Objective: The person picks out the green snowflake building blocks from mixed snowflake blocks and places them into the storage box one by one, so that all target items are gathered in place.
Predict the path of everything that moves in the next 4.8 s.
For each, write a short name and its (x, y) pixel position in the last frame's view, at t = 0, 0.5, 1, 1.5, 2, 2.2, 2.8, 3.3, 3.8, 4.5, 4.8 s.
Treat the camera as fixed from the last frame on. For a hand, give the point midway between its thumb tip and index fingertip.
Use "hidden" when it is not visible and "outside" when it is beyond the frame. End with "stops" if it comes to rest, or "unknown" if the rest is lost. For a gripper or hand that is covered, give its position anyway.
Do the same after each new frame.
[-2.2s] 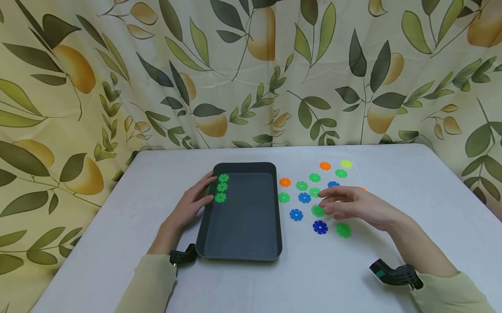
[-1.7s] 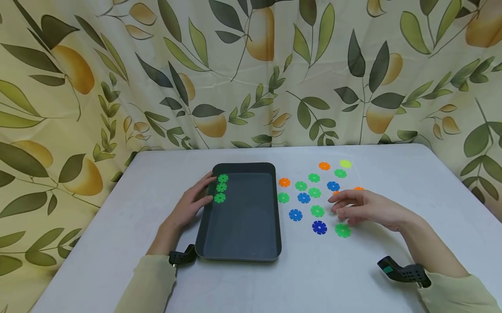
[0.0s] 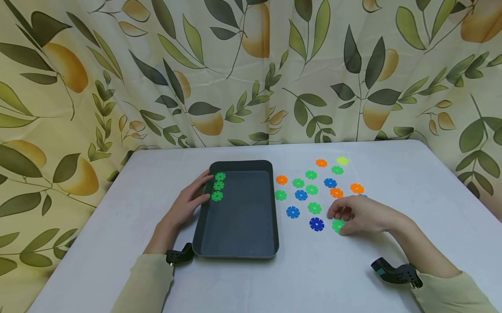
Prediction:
green snowflake block: (339, 226) (338, 219) (340, 216) (336, 207) (328, 203) (322, 200) (299, 187) (279, 182) (257, 181) (233, 186) (227, 191)
right hand: (342, 227) (341, 221) (342, 218) (340, 209) (333, 199) (328, 197) (308, 184) (288, 177) (266, 177) (243, 182) (238, 187)

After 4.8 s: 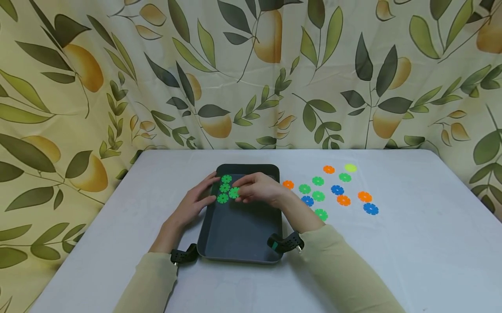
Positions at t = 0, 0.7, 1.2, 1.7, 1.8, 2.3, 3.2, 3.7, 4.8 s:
green snowflake block: (234, 193) (224, 203) (222, 207) stops
right hand: (244, 189) (234, 199) (232, 203) (233, 203) (234, 202) (237, 200) (260, 187) (294, 185) (326, 197)

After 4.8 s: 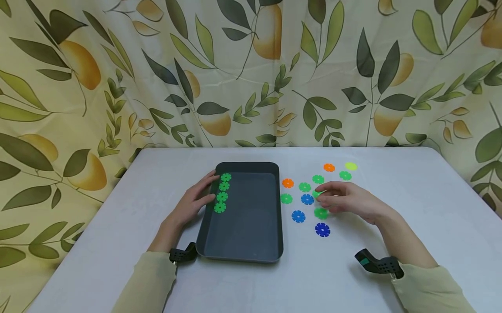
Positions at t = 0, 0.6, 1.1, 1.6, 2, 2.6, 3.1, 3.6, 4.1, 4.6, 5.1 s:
green snowflake block: (321, 213) (321, 213) (321, 213) (321, 213) (320, 212) (321, 211) (323, 209) (324, 204) (322, 203) (319, 201) (314, 198)
right hand: (326, 195) (326, 200) (327, 204) (325, 209) (324, 211) (323, 214) (325, 212) (326, 202) (328, 199) (327, 198) (322, 195)

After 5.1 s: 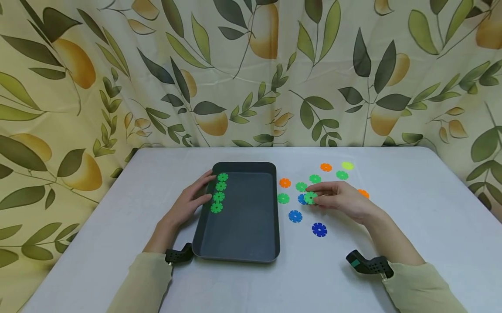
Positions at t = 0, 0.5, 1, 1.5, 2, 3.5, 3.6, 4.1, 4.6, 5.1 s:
green snowflake block: (311, 198) (299, 192) (278, 188) (253, 187) (235, 194) (216, 217) stops
right hand: (319, 195) (306, 190) (286, 186) (262, 186) (243, 193) (224, 213) (223, 213) (226, 212) (228, 211) (231, 207)

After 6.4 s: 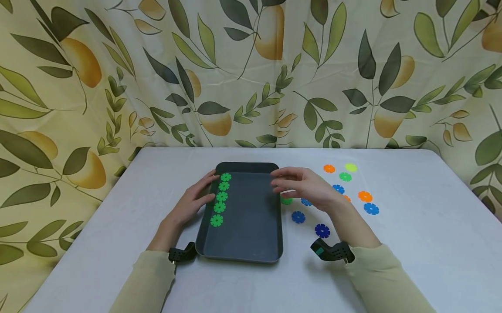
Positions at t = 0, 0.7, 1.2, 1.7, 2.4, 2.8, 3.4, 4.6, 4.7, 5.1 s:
right hand: (282, 179) (298, 178) (297, 181) (297, 185) (296, 188) (294, 190) (293, 194) (293, 200) stops

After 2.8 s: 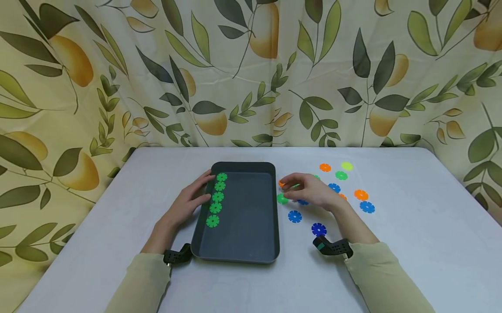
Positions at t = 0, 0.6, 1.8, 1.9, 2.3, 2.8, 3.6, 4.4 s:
green snowflake block: (282, 199) (282, 199) (282, 199) (282, 199) (282, 198) (284, 196) (290, 184) (285, 176)
right hand: (291, 189) (289, 193) (289, 199) (290, 200) (290, 198) (292, 193) (298, 182) (294, 173)

